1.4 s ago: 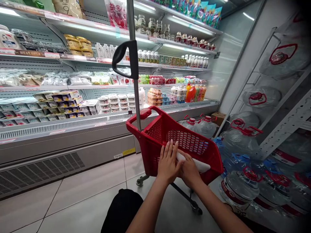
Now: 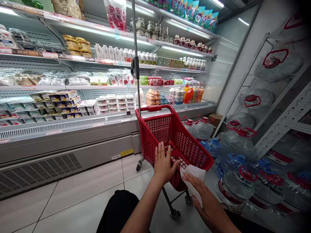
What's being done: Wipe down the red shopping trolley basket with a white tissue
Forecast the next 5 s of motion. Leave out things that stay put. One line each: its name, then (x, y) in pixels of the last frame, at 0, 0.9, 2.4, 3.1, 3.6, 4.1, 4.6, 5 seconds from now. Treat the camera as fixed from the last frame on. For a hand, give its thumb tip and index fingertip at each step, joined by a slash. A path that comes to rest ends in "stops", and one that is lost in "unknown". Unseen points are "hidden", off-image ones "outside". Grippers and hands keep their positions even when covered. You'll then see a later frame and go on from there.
red shopping trolley: (171, 146) (171, 145) (165, 148) (170, 147) (174, 148) (176, 147) (178, 145) (182, 144)
white tissue: (193, 177) (186, 182) (179, 154) (169, 163) (188, 152) (197, 146) (190, 151) (218, 137)
left hand: (178, 159)/(171, 145) (175, 159)/(167, 145) (160, 164)/(155, 148) (158, 173)/(152, 151) (160, 170)/(157, 149) (170, 163)/(167, 146) (174, 162)/(173, 146) (170, 160)/(168, 145)
right hand: (193, 195)/(185, 177) (184, 193)/(176, 174) (181, 164)/(177, 150) (168, 174)/(161, 162) (187, 163)/(182, 149) (197, 159)/(193, 145) (189, 163)/(184, 149) (217, 149)/(215, 135)

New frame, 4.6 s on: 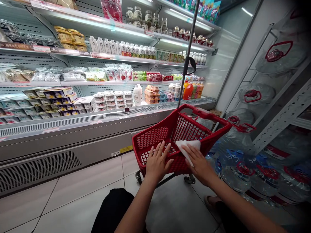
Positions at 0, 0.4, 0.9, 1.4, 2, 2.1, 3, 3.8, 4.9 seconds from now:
red shopping trolley: (176, 142) (180, 141) (174, 139) (174, 138) (167, 137) (166, 137) (165, 140) (171, 137) (173, 137)
white tissue: (188, 148) (216, 134) (177, 146) (202, 130) (168, 152) (175, 149) (179, 153) (186, 160) (200, 154)
left hand: (172, 159)/(171, 143) (168, 157)/(166, 143) (167, 156)/(164, 142) (163, 160)/(160, 145) (167, 163)/(161, 143) (164, 161)/(159, 143) (176, 179)/(171, 149) (171, 172)/(173, 149) (191, 187)/(188, 159)
right hand: (187, 160)/(183, 146) (216, 145)/(214, 132) (174, 157)/(169, 145) (200, 139)/(198, 128) (174, 168)/(165, 157) (181, 161)/(172, 151) (183, 164)/(173, 154) (175, 171)/(168, 156) (197, 162)/(190, 149)

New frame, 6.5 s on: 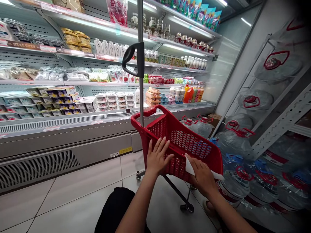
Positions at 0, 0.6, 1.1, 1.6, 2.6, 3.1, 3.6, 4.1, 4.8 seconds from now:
red shopping trolley: (175, 147) (180, 149) (183, 150) (185, 148) (178, 146) (170, 144) (168, 144) (171, 147) (172, 152)
white tissue: (199, 169) (191, 159) (199, 162) (183, 152) (192, 160) (197, 168) (184, 186) (204, 182) (193, 197)
left hand: (173, 155)/(171, 141) (180, 160)/(176, 144) (175, 148)/(170, 133) (178, 153)/(172, 132) (180, 156)/(176, 139) (186, 165)/(181, 148) (173, 155)/(165, 142) (186, 167)/(176, 148) (164, 162)/(162, 146)
right hand: (190, 169)/(187, 154) (176, 157)/(175, 144) (187, 161)/(183, 148) (163, 151)/(160, 138) (181, 161)/(176, 146) (199, 172)/(195, 158) (189, 192)/(179, 174) (203, 187)/(193, 172) (197, 200)/(181, 186)

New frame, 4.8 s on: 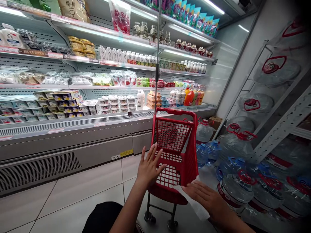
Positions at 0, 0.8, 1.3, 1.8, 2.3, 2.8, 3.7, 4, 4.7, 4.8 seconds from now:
red shopping trolley: (173, 154) (172, 147) (178, 146) (183, 147) (186, 152) (185, 154) (180, 152) (178, 150) (177, 146) (178, 146)
white tissue: (195, 199) (183, 154) (168, 176) (199, 155) (199, 154) (184, 166) (182, 159) (211, 145) (200, 142) (199, 143)
left hand: (165, 164)/(164, 148) (157, 161)/(153, 147) (169, 167)/(162, 149) (168, 169)/(164, 152) (158, 157)/(152, 144) (178, 169)/(173, 150) (169, 159)/(167, 145) (169, 158)/(166, 143) (161, 157)/(157, 145) (163, 159)/(159, 146)
right hand: (199, 203)/(183, 188) (187, 158)/(180, 150) (169, 187)/(155, 176) (196, 163)/(192, 151) (204, 162)/(195, 151) (194, 173)/(181, 161) (189, 165)/(180, 152) (214, 154)/(209, 140) (203, 150)/(199, 138) (200, 151)/(197, 138)

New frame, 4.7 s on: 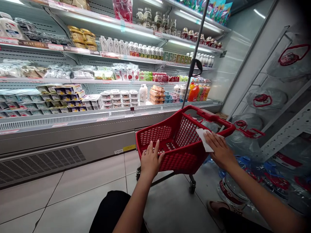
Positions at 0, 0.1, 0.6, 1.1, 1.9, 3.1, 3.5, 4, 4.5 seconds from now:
red shopping trolley: (181, 142) (182, 142) (184, 143) (182, 142) (179, 143) (185, 146) (186, 143) (183, 144) (185, 151)
white tissue: (205, 138) (204, 140) (188, 153) (215, 132) (195, 140) (207, 180) (217, 170) (218, 162) (226, 177)
left hand: (164, 153)/(160, 141) (166, 155)/(162, 142) (167, 159)/(166, 145) (167, 159)/(166, 145) (170, 188)/(165, 153) (186, 186)/(189, 163) (186, 178)/(184, 160) (196, 183)/(193, 163) (193, 179)/(193, 156)
right hand: (208, 147)/(204, 134) (204, 148)/(202, 135) (198, 161)/(188, 149) (215, 141)/(214, 128) (198, 147)/(193, 136) (204, 190)/(201, 172) (224, 184)/(218, 167) (212, 176)/(213, 161) (221, 188)/(214, 170)

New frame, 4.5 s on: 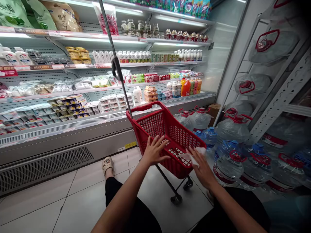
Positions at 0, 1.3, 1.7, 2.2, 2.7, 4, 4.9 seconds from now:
white tissue: (195, 154) (184, 150) (184, 150) (191, 147) hidden (191, 149) (186, 165)
left hand: (171, 158)/(170, 141) (163, 148)/(160, 137) (155, 144)/(155, 134) (156, 141)/(154, 140) (163, 145)/(163, 132) (165, 148)/(163, 137) (173, 149)/(171, 143)
right hand: (192, 162)/(187, 150) (174, 153)/(172, 140) (176, 153)/(172, 141) (183, 150)/(180, 139) unknown

